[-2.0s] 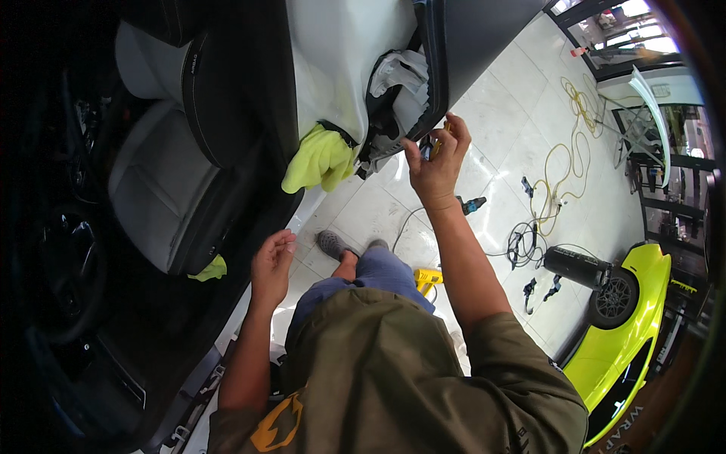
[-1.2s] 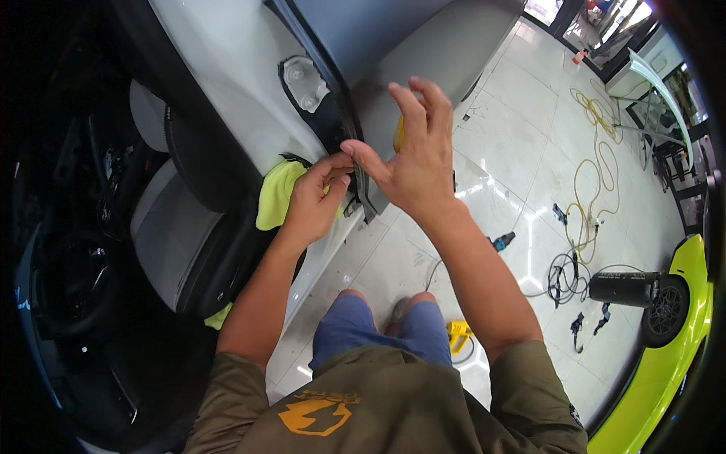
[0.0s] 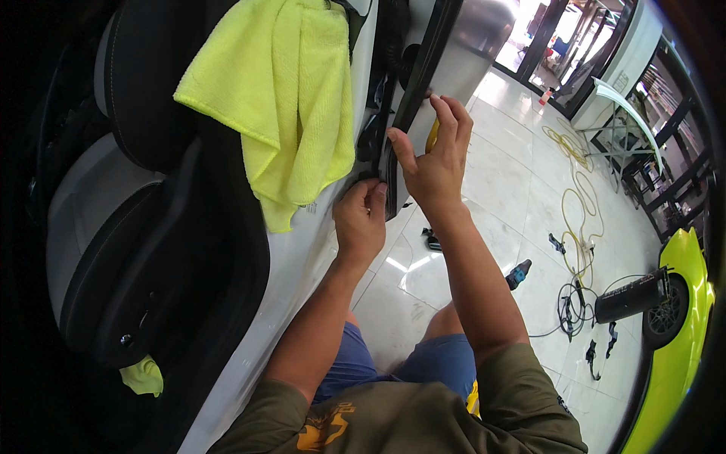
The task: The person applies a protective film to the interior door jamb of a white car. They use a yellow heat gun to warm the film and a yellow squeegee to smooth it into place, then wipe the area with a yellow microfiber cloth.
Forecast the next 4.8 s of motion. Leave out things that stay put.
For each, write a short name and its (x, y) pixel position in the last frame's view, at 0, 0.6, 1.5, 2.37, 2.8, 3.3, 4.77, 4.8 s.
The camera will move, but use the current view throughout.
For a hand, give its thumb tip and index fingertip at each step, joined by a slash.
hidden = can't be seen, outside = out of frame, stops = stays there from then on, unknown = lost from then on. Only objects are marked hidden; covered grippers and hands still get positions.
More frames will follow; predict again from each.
yellow squeegee: (432, 135) (419, 163) hidden (490, 16) (445, 116) (422, 196) (169, 395) (175, 410)
left hand: (383, 187)/(379, 186) (383, 179)/(384, 179) (381, 204)/(365, 177) (375, 220)/(365, 187) (370, 218)/(362, 191) (386, 198)/(382, 172) (147, 382)/(142, 374) (148, 386)/(144, 375)
right hand: (392, 133)/(436, 97) (389, 170)/(422, 131) unknown

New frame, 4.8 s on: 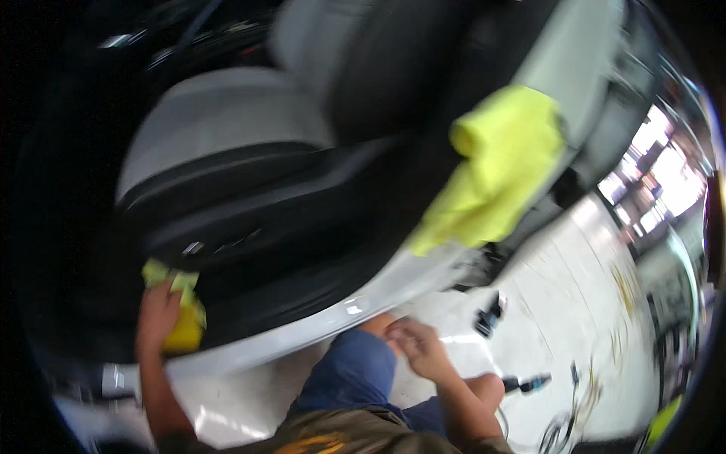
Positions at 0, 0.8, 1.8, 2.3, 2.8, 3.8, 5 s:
yellow squeegee: (184, 330) (373, 339) (383, 304) (377, 307) (379, 310) stops
yellow microfiber cloth: (172, 283) (404, 366) (663, 181) (607, 257) (653, 216) (610, 223) (575, 244)
left hand: (174, 294)/(175, 283) (423, 352)/(417, 352) (426, 300)/(431, 304) (422, 301)/(429, 306) stops
right hand: (397, 332)/(387, 331) (453, 363)/(446, 362) (669, 142)/(663, 113) (646, 169)/(640, 140) (673, 145)/(659, 120) (654, 144)/(640, 120) (631, 177)/(622, 150)

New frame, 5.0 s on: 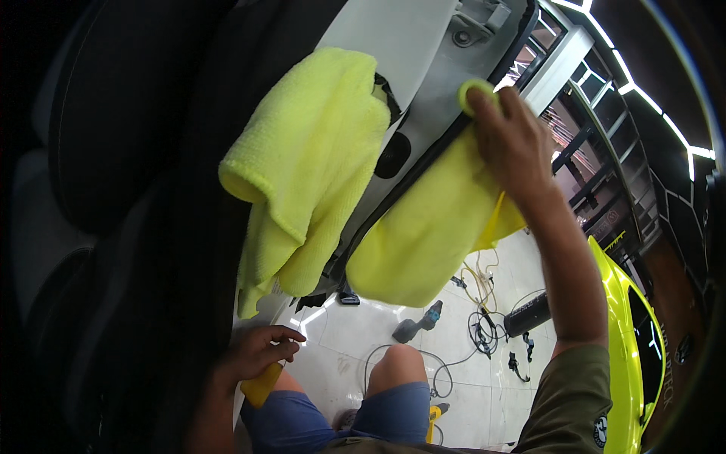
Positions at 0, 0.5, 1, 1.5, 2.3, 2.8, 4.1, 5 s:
yellow squeegee: (261, 384) (262, 382) (263, 383) (259, 380) (253, 374) (257, 375) (251, 374) (249, 372)
yellow microfiber cloth: (431, 216) (415, 234) (359, 294) (369, 291) (395, 267) (384, 278) (400, 409) (400, 409)
left hand: (297, 346)/(302, 342) (296, 346)/(303, 341) (298, 348)/(303, 340) (292, 347)/(299, 340) (287, 346)/(293, 340) (289, 343)/(298, 336) (284, 339)/(291, 332) (277, 335)/(283, 333)
right hand: (482, 123)/(470, 98) (461, 151)/(449, 126) (375, 260)/(354, 245) (382, 242)/(362, 229) (405, 199)/(387, 186) (414, 247)/(406, 229) (485, 64)/(483, 73) (481, 64)/(480, 67)

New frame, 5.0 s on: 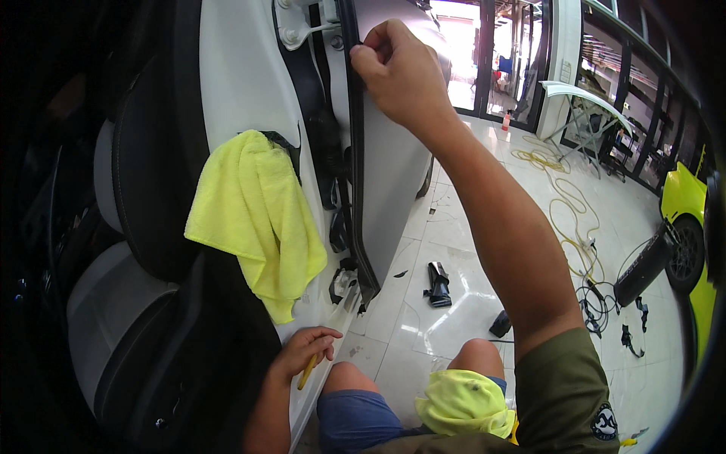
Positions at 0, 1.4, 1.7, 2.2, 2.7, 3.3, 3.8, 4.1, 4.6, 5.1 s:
yellow squeegee: (306, 371) (405, 63) (419, 70) (412, 78) (415, 104) (418, 208) (436, 317) (426, 325) (435, 318) (437, 331)
left hand: (330, 339)/(340, 338) (331, 286)/(331, 265) (331, 287)/(333, 263) (331, 288)/(332, 265) (331, 287)/(332, 265) (330, 286)/(332, 267) (333, 232)/(331, 208) (328, 93)/(320, 78) (322, 67)/(314, 68) (366, 302)/(354, 287)
right hand: (360, 52)/(374, 50) (380, 26)/(379, 17) (394, 26)/(394, 16) (384, 33)/(384, 22) (392, 61)/(393, 48) (412, 176)/(414, 161) (448, 307)/(437, 302) (431, 316)/(423, 305) (439, 308)/(433, 299) (438, 324)/(436, 316)

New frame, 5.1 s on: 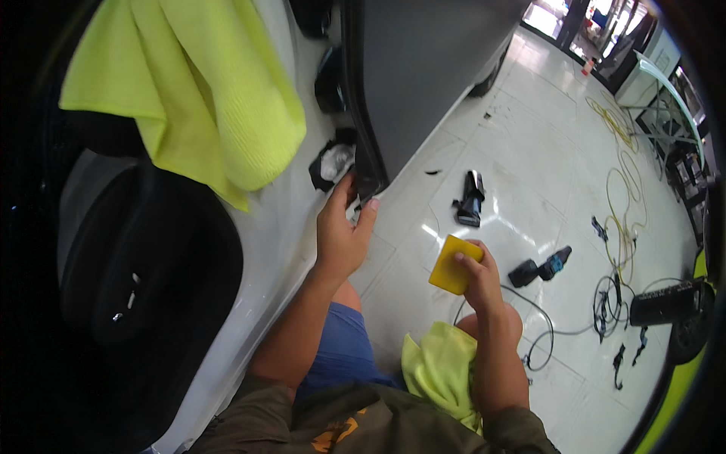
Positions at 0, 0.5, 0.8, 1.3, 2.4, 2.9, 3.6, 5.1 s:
yellow squeegee: (455, 264) (438, 333) (332, 334) (294, 340) (329, 319) (452, 411) outside (519, 242)
yellow microfiber cloth: (442, 372) (442, 372) (442, 372) (442, 372) (442, 372) outside outside (491, 305)
left hand: (371, 200)/(360, 174) (379, 272)/(375, 237) (339, 331)/(340, 314) (292, 355)/(270, 329) (306, 369)/(301, 355) (234, 436)/(239, 431) (296, 435)/(298, 417) (530, 285)/(510, 235)
right hand: (459, 256)/(460, 244) (443, 327)/(446, 312) (512, 332)/(513, 320) (460, 400)/(452, 393) (357, 330)/(348, 315) (455, 444)/(464, 422) outside (540, 427)/(523, 435)

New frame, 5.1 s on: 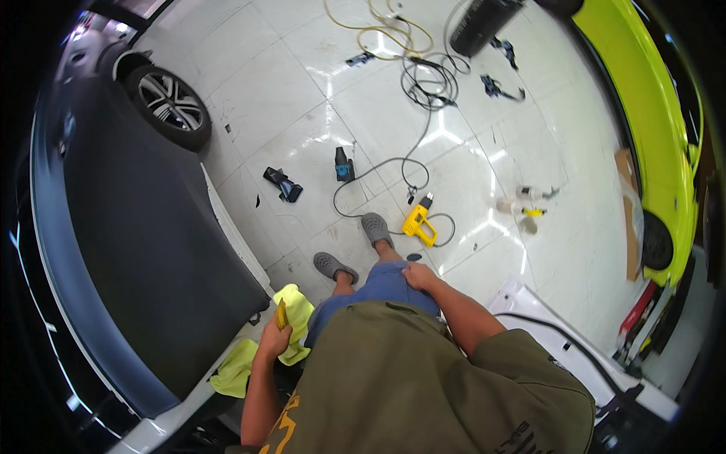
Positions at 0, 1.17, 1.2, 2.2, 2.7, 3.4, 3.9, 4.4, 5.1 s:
yellow squeegee: (281, 314) (336, 358) (336, 360) (268, 394) (240, 403) hidden hidden hidden hidden
yellow microfiber cloth: (295, 322) (360, 350) (357, 353) (268, 391) (251, 395) (256, 403) stops
slim utility knife: hidden hidden hidden hidden (277, 411) (277, 405) (282, 304) (271, 287) (262, 300)
left hand: (288, 327)/(281, 305) (338, 360)/(330, 346) (336, 361)/(328, 347) (343, 364)/(343, 364) (283, 415)/(281, 413) (287, 409)/(283, 413) (267, 322)/(254, 323) (253, 306)/(246, 306) (251, 310)/(248, 309)
right hand: (402, 270)/(407, 272) (332, 352)/(331, 340) (333, 360)/(330, 347) (263, 395)/(255, 386) (236, 397)/(226, 391) (285, 406)/(281, 404) (290, 309)/(286, 304) (279, 290)/(277, 288) (275, 298)/(263, 300)

